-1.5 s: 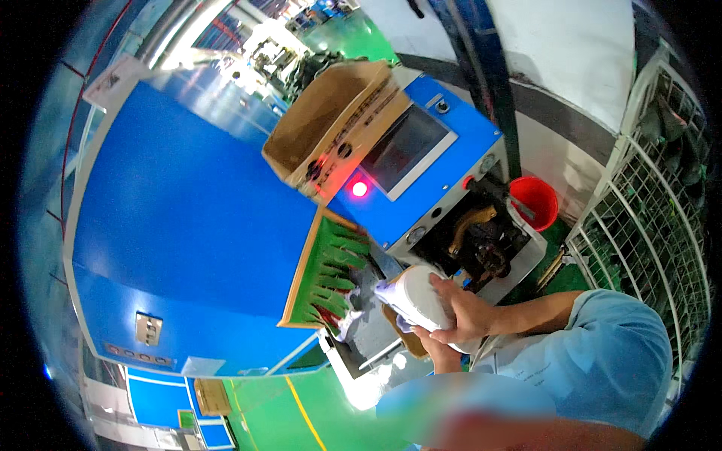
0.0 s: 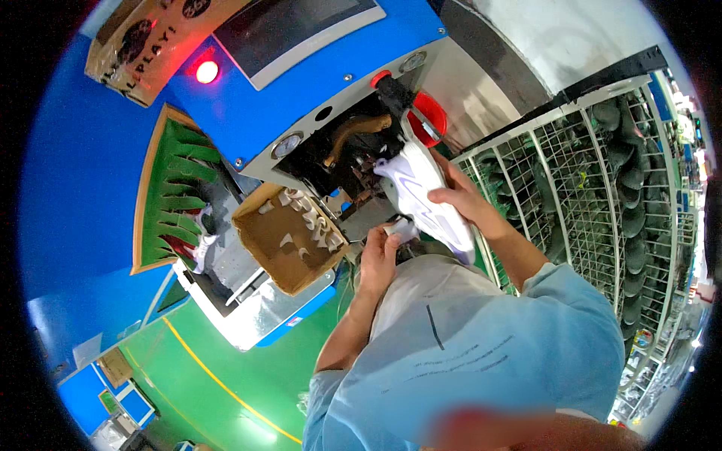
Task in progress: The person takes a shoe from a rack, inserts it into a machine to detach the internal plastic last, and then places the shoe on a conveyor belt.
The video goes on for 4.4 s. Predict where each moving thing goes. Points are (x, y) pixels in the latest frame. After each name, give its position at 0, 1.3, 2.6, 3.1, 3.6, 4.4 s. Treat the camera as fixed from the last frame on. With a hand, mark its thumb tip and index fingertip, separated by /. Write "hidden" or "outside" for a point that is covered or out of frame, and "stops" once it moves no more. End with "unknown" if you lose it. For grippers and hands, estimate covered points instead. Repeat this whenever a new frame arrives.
white and lavender sneaker: (426, 198) (404, 188) (241, 296) (239, 322) stops
white and lavender sneaker: (204, 244) (204, 244) (204, 244) (204, 244) (212, 245) (392, 245)
dark green plastic shoe last: (390, 192) (370, 150) hidden hidden hidden hidden
left hand: (393, 233)/(389, 224) (369, 213)/(386, 218) (243, 347)/(238, 335) (232, 286)/(219, 286) (234, 256)/(230, 261) (395, 280)/(377, 256)
right hand: (432, 197)/(429, 154) (415, 219)/(421, 179) (636, 202)/(632, 202) (283, 158)/(268, 126) (271, 173)/(262, 138) (382, 219)/(361, 219)

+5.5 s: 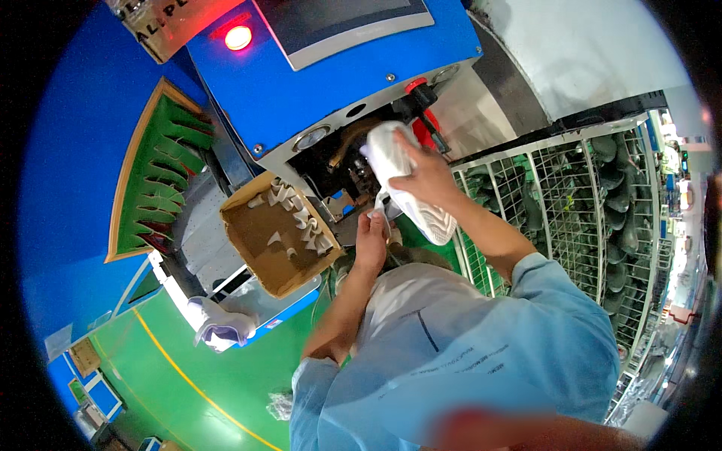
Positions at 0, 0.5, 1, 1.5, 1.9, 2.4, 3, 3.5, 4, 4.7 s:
white and lavender sneaker: (221, 324) (221, 324) (221, 324) (221, 324) (221, 324) (221, 324) (242, 359) outside hidden hidden
white and lavender sneaker: (408, 183) (390, 177) (413, 250) (417, 272) (439, 257) (287, 279) (244, 349) outside hidden hidden
dark green plastic shoe last: hidden hidden (388, 177) (437, 202) (622, 282) hidden hidden hidden hidden hidden
left hand: (378, 213)/(381, 211) (316, 238)/(327, 242) (383, 226)/(409, 239) (386, 252)/(392, 252) (399, 227)/(404, 235) (266, 328)/(259, 313) (276, 361)/(269, 363) outside (257, 305)/(256, 303) (209, 178)/(190, 184)
right hand: (398, 185)/(401, 135) (383, 174)/(385, 132) (431, 265)/(433, 229) (456, 237)/(453, 201) (616, 296)/(617, 278) (598, 247)/(594, 248) (422, 163)/(417, 145) (368, 221)/(349, 211) (311, 107)/(300, 71) (324, 158)/(323, 106)

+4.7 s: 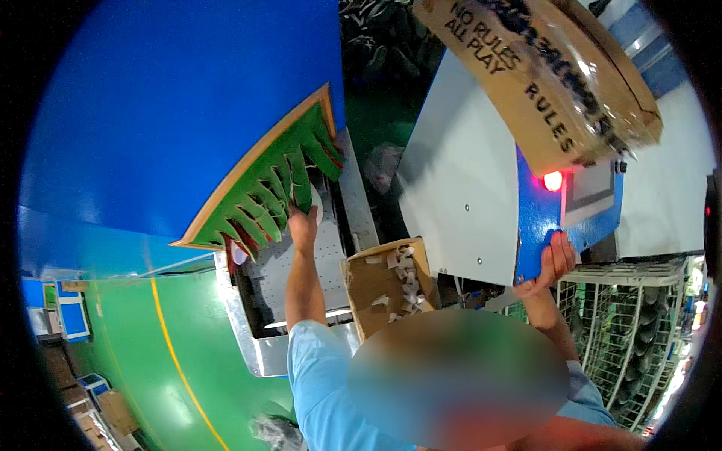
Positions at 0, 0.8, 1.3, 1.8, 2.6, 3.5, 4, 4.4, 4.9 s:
white and lavender sneaker: (312, 203) (443, 372) (527, 354) (546, 331) (533, 342) (536, 289) (530, 325) (547, 331) (535, 290)
dark green plastic shoe last: hidden hidden hidden (509, 308) (492, 339) hidden hidden (514, 311) hidden
left hand: (313, 209)/(287, 204) (419, 365)/(397, 352) (488, 355)/(475, 352) (501, 360)/(487, 361) (488, 340)/(485, 332) (488, 313)/(486, 316) (509, 340)/(500, 334) (512, 361)/(511, 350) (504, 313)/(503, 299)
right hand: (527, 283)/(546, 246) (426, 373)/(428, 308) (503, 363)/(511, 307) (537, 308)/(525, 294) (531, 338)/(521, 305) (517, 286)/(531, 241) (531, 322)/(525, 285) (545, 320)/(528, 300) (524, 290)/(539, 246)

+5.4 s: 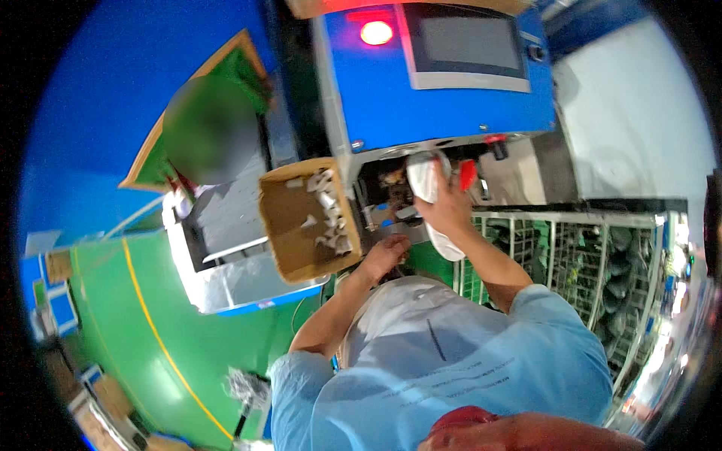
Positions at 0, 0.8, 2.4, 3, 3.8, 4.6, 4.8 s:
white and lavender sneaker: (434, 205) (450, 294) (211, 260) (216, 275) (222, 292) stops
white and lavender sneaker: (183, 203) (183, 203) hidden (178, 200) (320, 270) (501, 279) (477, 289)
dark green plastic shoe last: hidden hidden hidden hidden (274, 246) (467, 247) (431, 278)
left hand: (403, 244)/(405, 242) (431, 262)/(446, 285) (231, 311)/(230, 302) (196, 210)/(176, 210) (305, 302)/(318, 277) (434, 306)/(427, 315) (397, 257)/(409, 260)
right hand: (419, 200)/(438, 158) (455, 312)/(472, 274) (557, 284)/(549, 279) (379, 163)/(390, 118) (333, 268)/(324, 211) (484, 246)/(456, 234) (469, 281)/(457, 232)

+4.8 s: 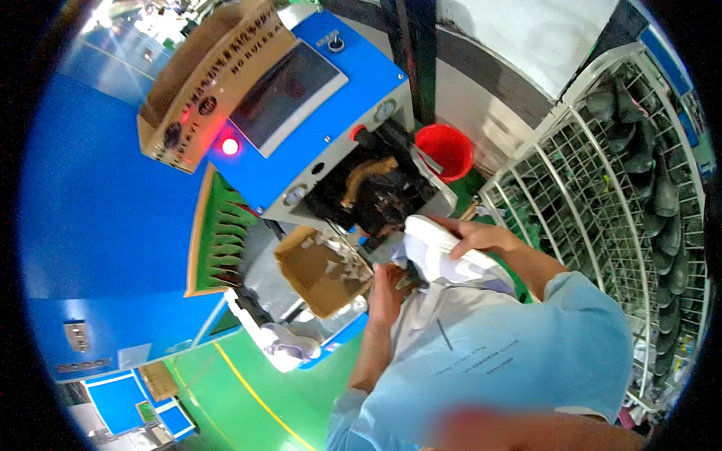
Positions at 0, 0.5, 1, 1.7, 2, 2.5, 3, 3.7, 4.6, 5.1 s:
white and lavender sneaker: (289, 344) (289, 344) (289, 344) (289, 344) (289, 344) (289, 344) (289, 344) (289, 344) outside hidden
white and lavender sneaker: (453, 259) (408, 221) (378, 205) (389, 223) (426, 298) (438, 280) (513, 269) (282, 330) outside hidden
dark green plastic shoe last: (408, 268) (389, 215) (384, 202) (378, 185) (409, 223) (482, 222) (682, 316) hidden hidden hidden
left hand: (378, 263)/(398, 261) (403, 264)/(406, 260) (390, 243)/(397, 243) (377, 244)/(401, 248) (418, 261)/(440, 270) (393, 260)/(407, 257) (462, 241)/(462, 242) (303, 352)/(299, 342) (388, 442)/(386, 447) outside
right hand: (454, 255)/(431, 216) (424, 214)/(428, 172) (386, 206)/(374, 172) (424, 243)/(414, 211) (443, 282)/(448, 251) (495, 266)/(500, 223) (665, 341)/(668, 322) (610, 198)/(600, 192) (405, 253)/(388, 238) (390, 269)/(372, 260)

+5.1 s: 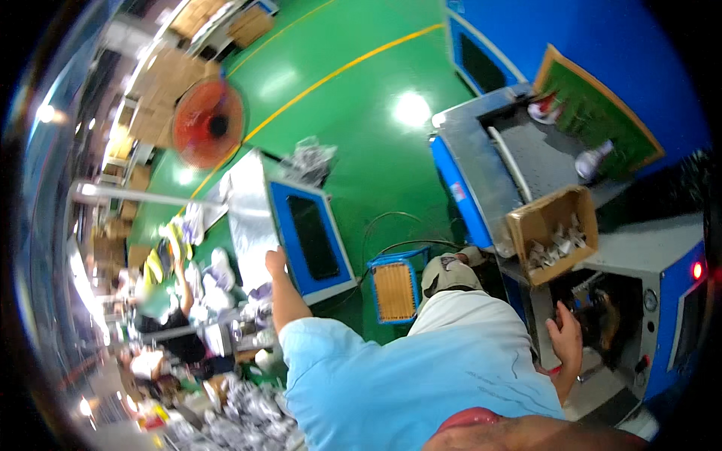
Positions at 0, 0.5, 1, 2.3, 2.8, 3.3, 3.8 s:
white and lavender sneaker: (592, 161) (592, 161) (581, 164) (584, 339) (552, 367) (574, 359) (585, 342)
dark green plastic shoe last: hidden hidden hidden hidden (547, 333) (579, 327) hidden
left hand: (283, 244)/(280, 254) (549, 185)/(551, 176) (582, 168)/(577, 148) (563, 317)/(561, 305) (562, 320)/(548, 328) (559, 329)/(564, 319) (557, 329)/(552, 330)
right hand: (553, 323)/(562, 304) (657, 304)/(670, 300) (640, 301)/(659, 309) (560, 348)/(606, 349) (548, 379)/(565, 354) (569, 366)/(587, 362) (583, 331)/(613, 338)

